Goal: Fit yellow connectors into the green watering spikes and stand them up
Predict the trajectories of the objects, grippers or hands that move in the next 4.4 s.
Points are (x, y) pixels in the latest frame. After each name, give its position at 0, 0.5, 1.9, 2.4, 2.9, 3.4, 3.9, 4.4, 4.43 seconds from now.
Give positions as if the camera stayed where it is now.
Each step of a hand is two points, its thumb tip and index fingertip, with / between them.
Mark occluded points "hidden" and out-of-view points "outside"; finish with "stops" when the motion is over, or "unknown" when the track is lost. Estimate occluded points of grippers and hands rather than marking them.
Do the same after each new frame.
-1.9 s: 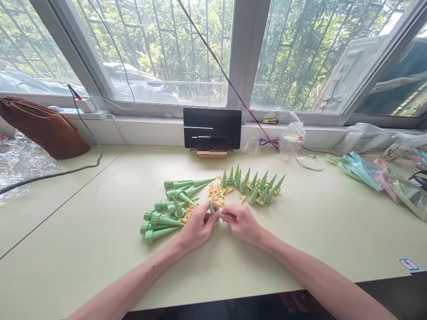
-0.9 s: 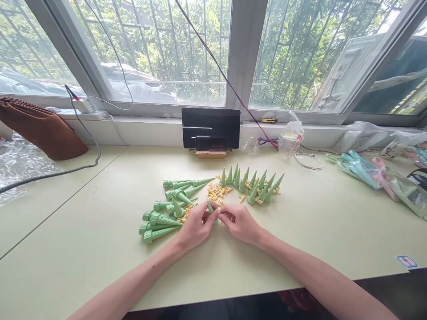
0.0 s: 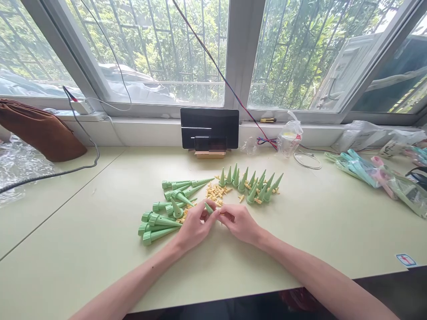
green watering spike: (211, 211) (212, 207) (216, 201) (216, 197) (217, 201) stops
left hand: (218, 211)/(216, 212) (218, 208)/(219, 206) (218, 207)/(218, 206) (219, 209)/(217, 202) (217, 210)/(217, 203) (217, 208)/(218, 200) (216, 208)/(218, 199) (217, 209)/(220, 202) (217, 209)/(220, 202)
right hand: (218, 215)/(219, 222) (221, 211)/(219, 216) (222, 207)/(222, 214) (222, 205)/(222, 209) (221, 207)/(225, 216) (223, 201)/(223, 215) (219, 206)/(218, 221) (218, 210)/(219, 224) (218, 210)/(220, 224)

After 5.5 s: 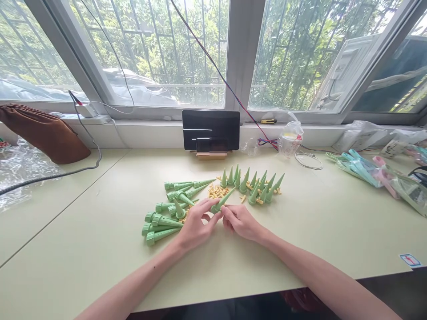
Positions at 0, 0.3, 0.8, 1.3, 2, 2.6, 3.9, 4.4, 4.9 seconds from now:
left hand: (221, 212)/(224, 201) (224, 220)/(225, 201) stops
right hand: (222, 207)/(225, 224) (221, 209)/(224, 223) (219, 213)/(223, 227) (219, 214)/(219, 228) (220, 211)/(223, 228) (218, 215)/(224, 229) (221, 217)/(226, 229) stops

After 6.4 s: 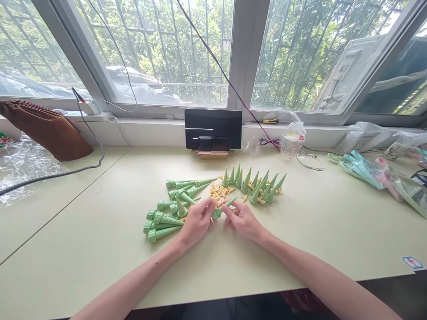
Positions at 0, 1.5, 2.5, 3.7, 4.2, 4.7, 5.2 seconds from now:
right hand: (221, 207)/(219, 207) (221, 209)/(219, 210) (222, 212)/(217, 214) (223, 209)/(222, 218) (221, 210)/(222, 220) stops

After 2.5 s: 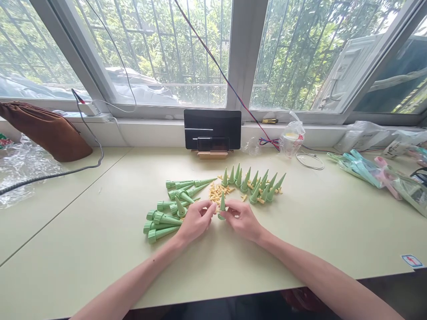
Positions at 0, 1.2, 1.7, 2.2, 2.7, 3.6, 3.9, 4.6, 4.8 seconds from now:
right hand: (221, 212)/(217, 214) (222, 209)/(221, 218) (221, 210)/(222, 220) (220, 213)/(221, 221) (221, 213)/(219, 220) (221, 209)/(226, 220) stops

